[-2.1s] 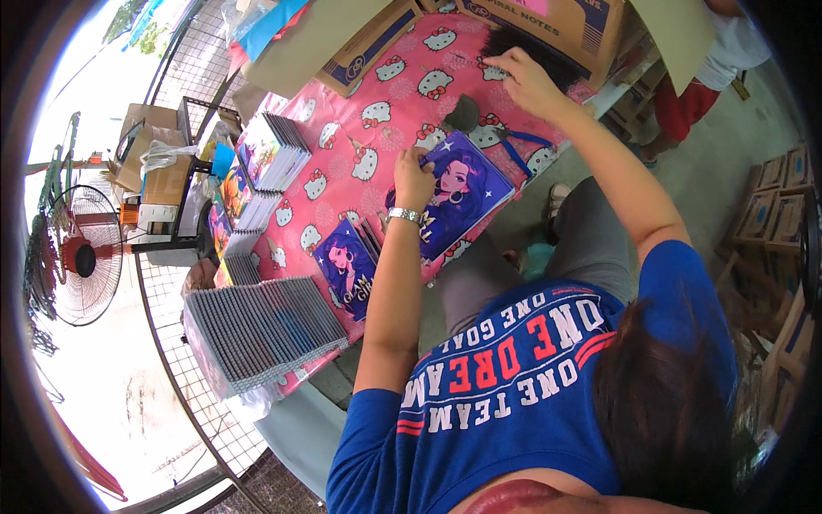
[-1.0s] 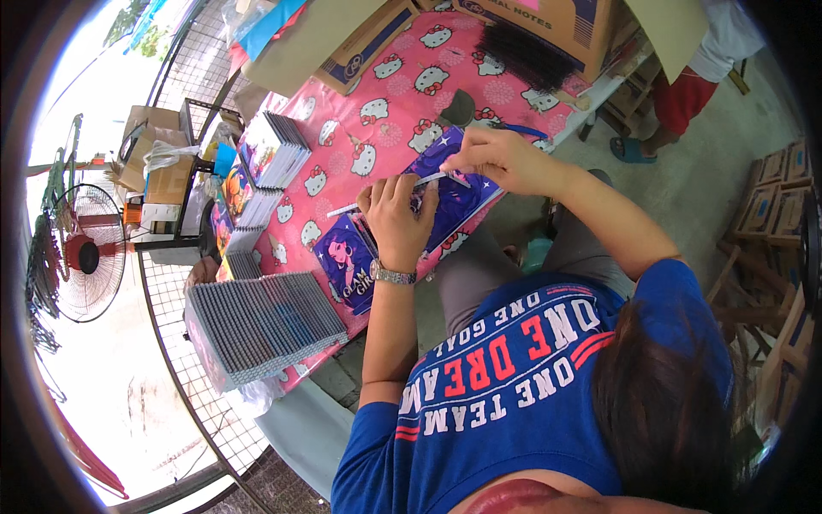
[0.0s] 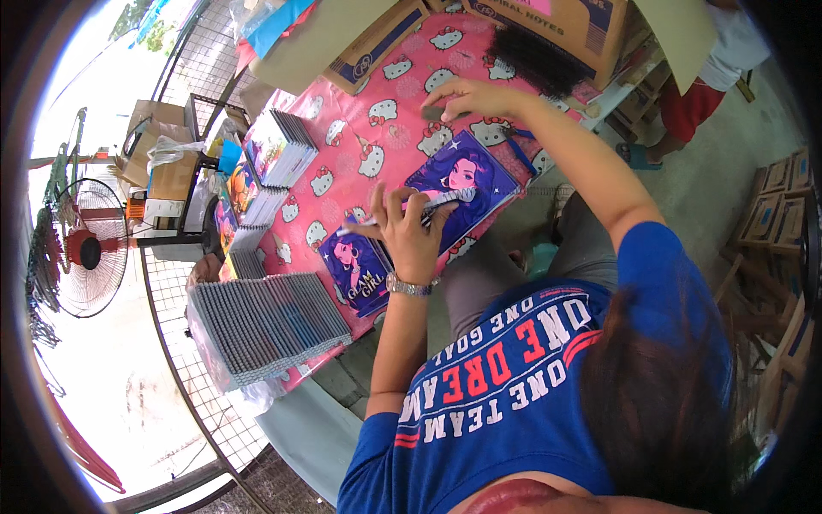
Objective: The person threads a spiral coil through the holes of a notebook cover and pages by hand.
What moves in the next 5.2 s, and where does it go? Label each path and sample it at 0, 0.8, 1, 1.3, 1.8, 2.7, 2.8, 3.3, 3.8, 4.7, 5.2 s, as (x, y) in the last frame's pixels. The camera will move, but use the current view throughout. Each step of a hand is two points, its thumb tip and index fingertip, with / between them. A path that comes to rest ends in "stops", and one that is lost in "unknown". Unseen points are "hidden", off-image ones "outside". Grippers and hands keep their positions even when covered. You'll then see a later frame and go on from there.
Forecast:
purple Glam Girl notebook: (414, 213) (417, 201) (419, 204) (417, 209) (413, 217) (422, 208) (421, 210) (415, 204) (418, 210) (403, 176) (412, 176)
black spiral coil: (520, 191) (522, 197) (523, 203) (505, 204) (490, 207) (501, 195) (497, 198) (473, 193) (452, 201) (397, 158) (404, 156)
dark green rubber pad: (434, 113) (473, 181) (475, 184) (459, 141) (456, 190) (427, 183) (417, 185) (409, 189) (379, 191) (483, 105) (487, 102)
blue-handled pliers: (519, 144) (519, 144) (519, 144) (519, 144) (519, 144) (519, 144) (519, 144) (519, 144) (519, 144) (519, 144) (444, 199)
left hand: (450, 202)/(427, 198) (467, 201)/(440, 194) (454, 206)/(427, 195) (433, 212)/(411, 199) (443, 223)/(419, 210) (431, 208)/(406, 194) (430, 210)/(403, 195) (428, 204)/(398, 192) (396, 212)/(376, 201) (374, 206)/(368, 203) (381, 206)/(373, 199)
right hand: (447, 126)/(433, 112) (487, 197)/(456, 190) (494, 197)/(476, 177) (475, 157)/(480, 148) (466, 208)/(448, 203) (438, 180)/(415, 181) (432, 184)/(412, 180) (425, 186)/(402, 189) (387, 181)/(372, 185) (484, 110)/(482, 81) (467, 208)/(452, 163)

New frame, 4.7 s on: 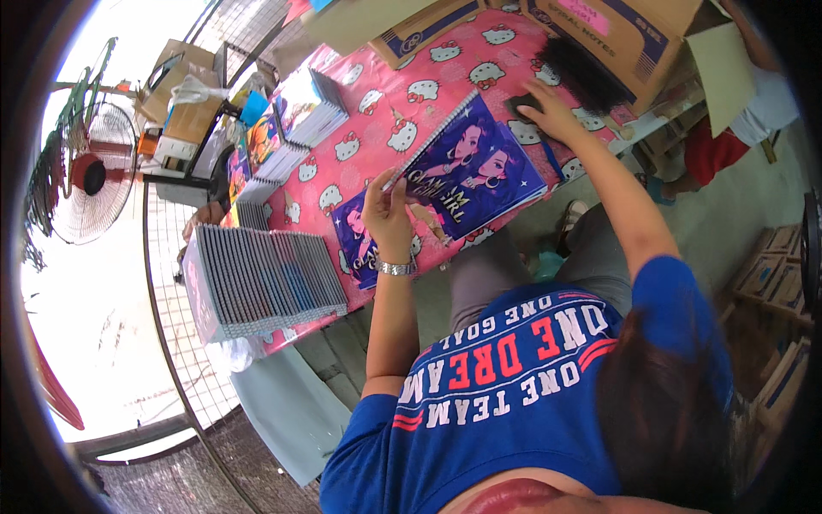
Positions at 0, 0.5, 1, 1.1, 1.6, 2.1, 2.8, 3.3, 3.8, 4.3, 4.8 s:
purple Glam Girl notebook: (446, 152) (452, 153) (451, 147) (447, 145) (345, 238) (361, 231) stops
purple Glam Girl notebook: (484, 184) (484, 184) (484, 184) (484, 184) (484, 184) (497, 171) (512, 157) (510, 170) (491, 169) (485, 165) (500, 168)
black spiral coil: (434, 136) (440, 137) (437, 136) (433, 136) (373, 229) hidden hidden hidden hidden hidden hidden
black spiral coil: hidden hidden hidden hidden hidden (577, 73) (544, 177) (548, 184) (542, 194) stops
dark green rubber pad: (523, 105) (528, 103) (528, 103) (528, 103) (528, 103) (528, 103) (528, 103) (528, 103) (528, 103) (501, 147) (501, 166)
blue-handled pliers: (550, 149) (493, 175) (439, 208) (442, 211) (559, 135) (588, 133) stops
left hand: (402, 180)/(396, 175) (408, 181)/(401, 173) (402, 187)/(402, 180) (404, 187)/(399, 181) (338, 183)/(339, 177) (475, 149)/(468, 136) (464, 175)/(465, 161) (480, 176)/(472, 163) (489, 185)/(484, 170) (477, 187)/(463, 173) (489, 192)/(472, 171)
right hand: (521, 111)/(524, 83) (496, 198)/(491, 151) (449, 227)/(433, 190) (443, 236)/(429, 199) (557, 154)/(552, 127) (562, 80)/(563, 74) (515, 168)/(503, 155) (518, 182)/(510, 169) (497, 167)/(491, 159) (511, 156)/(475, 142) (518, 185)/(488, 169)

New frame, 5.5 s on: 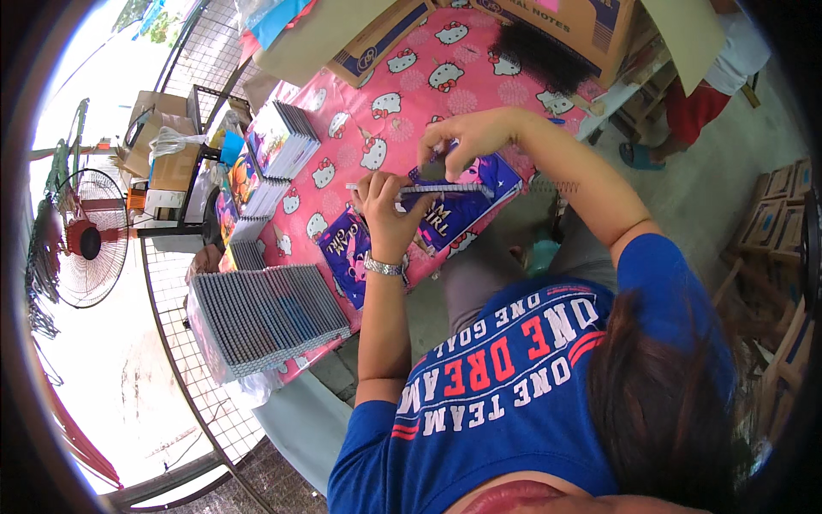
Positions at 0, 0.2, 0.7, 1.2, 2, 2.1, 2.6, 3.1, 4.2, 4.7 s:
purple Glam Girl notebook: (424, 193) (426, 194) (428, 198) (444, 193) (445, 196) (446, 195) (417, 160) (423, 160) (354, 252) (354, 257)
purple Glam Girl notebook: (462, 199) (462, 199) (462, 199) (462, 199) (462, 199) (462, 199) (462, 199) (462, 199) (462, 199) (464, 179)
black spiral coil: (503, 186) (493, 185) (478, 192) (472, 179) (459, 190) (453, 184) (403, 142) (411, 147) (374, 248) hidden
dark green rubber pad: (434, 168) (436, 175) (422, 173) (410, 173) (399, 176) (418, 169) (471, 109) stops
blue-handled pliers: (538, 124) (538, 124) (538, 124) (538, 124) (538, 124) (538, 124) (528, 141) (405, 236) (538, 136) (538, 136)
left hand: (432, 198)/(409, 184) (437, 202)/(412, 188) (423, 202)/(400, 190) (409, 200)/(395, 188) (407, 194)/(394, 187) (406, 194)/(394, 187) (379, 197)/(376, 193) (382, 203)/(379, 196) (353, 251)/(345, 245) (444, 156)/(438, 140)
right hand: (454, 176)/(424, 174) (453, 182)/(428, 176) (439, 169)/(404, 173) (429, 178)/(400, 173) (421, 174)/(393, 182) (431, 171)/(419, 166) (539, 156)/(538, 124) (431, 245)/(409, 202) (521, 80)/(524, 67) (519, 75)/(504, 56)

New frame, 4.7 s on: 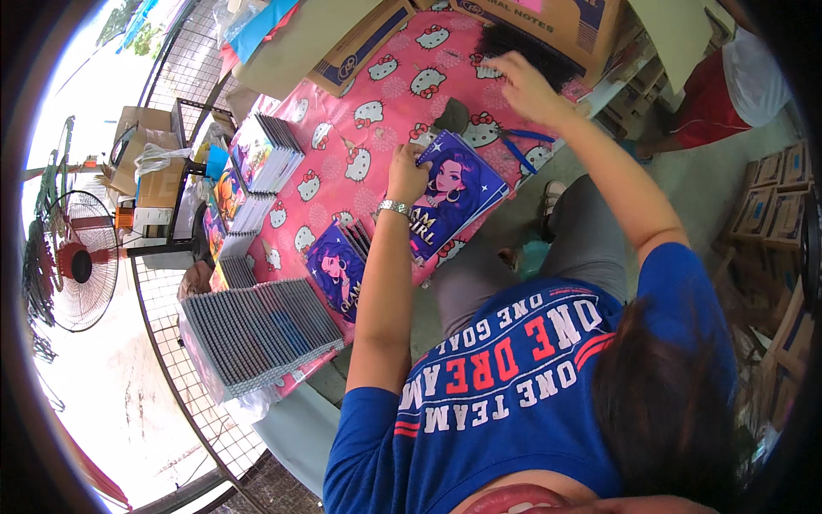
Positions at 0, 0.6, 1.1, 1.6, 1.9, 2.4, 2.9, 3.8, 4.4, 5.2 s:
purple Glam Girl notebook: (447, 193) (474, 238) (463, 247) (438, 254) (429, 261) (427, 244) (509, 221) (511, 237) (490, 218) (475, 201)
black spiral coil: (507, 64) (497, 177) (496, 184) (495, 189) (494, 187) (506, 194) (487, 201) (500, 205) (507, 207) (477, 214)
dark green rubber pad: (452, 116) (452, 116) (452, 116) (452, 116) (452, 116) (452, 116) (437, 126) (438, 197) (453, 201) (447, 170)
left hand: (427, 165)/(420, 150) (425, 191)/(415, 182) (432, 193)/(419, 189) (434, 195)/(417, 191) (435, 191)/(416, 185) (447, 193)/(440, 175) (439, 200)/(432, 188) (442, 219)/(426, 208) (436, 221)/(421, 205) (423, 211)/(410, 200)
right hand: (499, 81)/(483, 62) (470, 177)/(452, 164) (458, 184)/(448, 177) (459, 191)/(444, 181) (457, 187)/(438, 174) (461, 188)/(448, 158) (429, 135)/(445, 122) (444, 208)/(440, 201) (460, 215)/(433, 210) (452, 186)/(436, 180)

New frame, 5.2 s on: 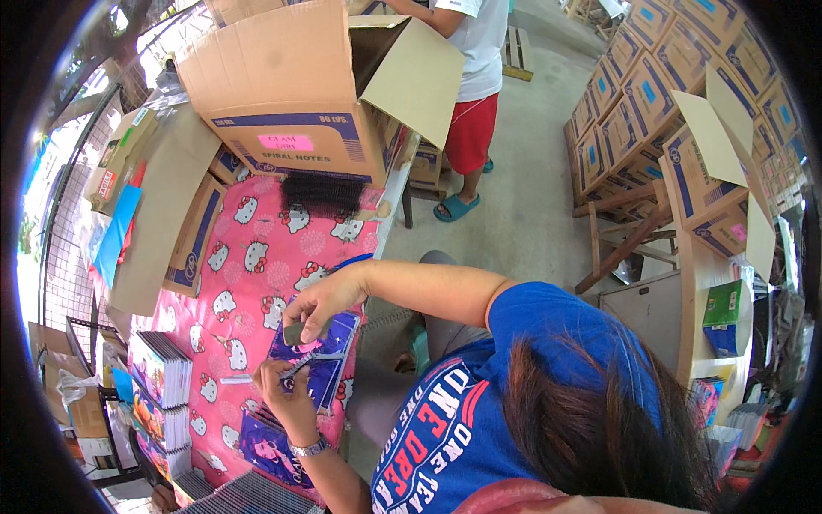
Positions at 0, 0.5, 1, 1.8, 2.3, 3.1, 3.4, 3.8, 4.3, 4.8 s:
purple Glam Girl notebook: (283, 373) (291, 372) (291, 369) (295, 376) (297, 378) (306, 378) (309, 366) (315, 360) (312, 360) (274, 340)
black spiral coil: (344, 351) (349, 327) (347, 326) (332, 343) (332, 356) (345, 354) (325, 349) (326, 347) (308, 351) (250, 334)
dark green rubber pad: (294, 334) (277, 355) (287, 350) (272, 372) (272, 372) (266, 367) (270, 374) (274, 364) (265, 333) (299, 268)
blue-handled pliers: (347, 263) (347, 263) (347, 263) (347, 263) (347, 263) (347, 263) (347, 263) (347, 263) (347, 263) (340, 283)
left hand: (303, 372)/(287, 368) (302, 376)/(284, 372) (308, 367)/(287, 367) (294, 383)/(276, 384) (294, 387)/(277, 385) (284, 393)/(263, 390) (293, 384)/(271, 382) (294, 376)/(272, 375) (282, 377)/(266, 373) (257, 388)/(261, 387)
right hand: (306, 344)/(295, 343) (293, 372)/(282, 368) (285, 360)/(275, 367) (289, 378)/(282, 374) (277, 374)/(273, 376) (263, 363)/(258, 378) (276, 379)/(268, 378) (285, 375)/(274, 367) (266, 345)/(266, 334) (355, 283)/(340, 259)

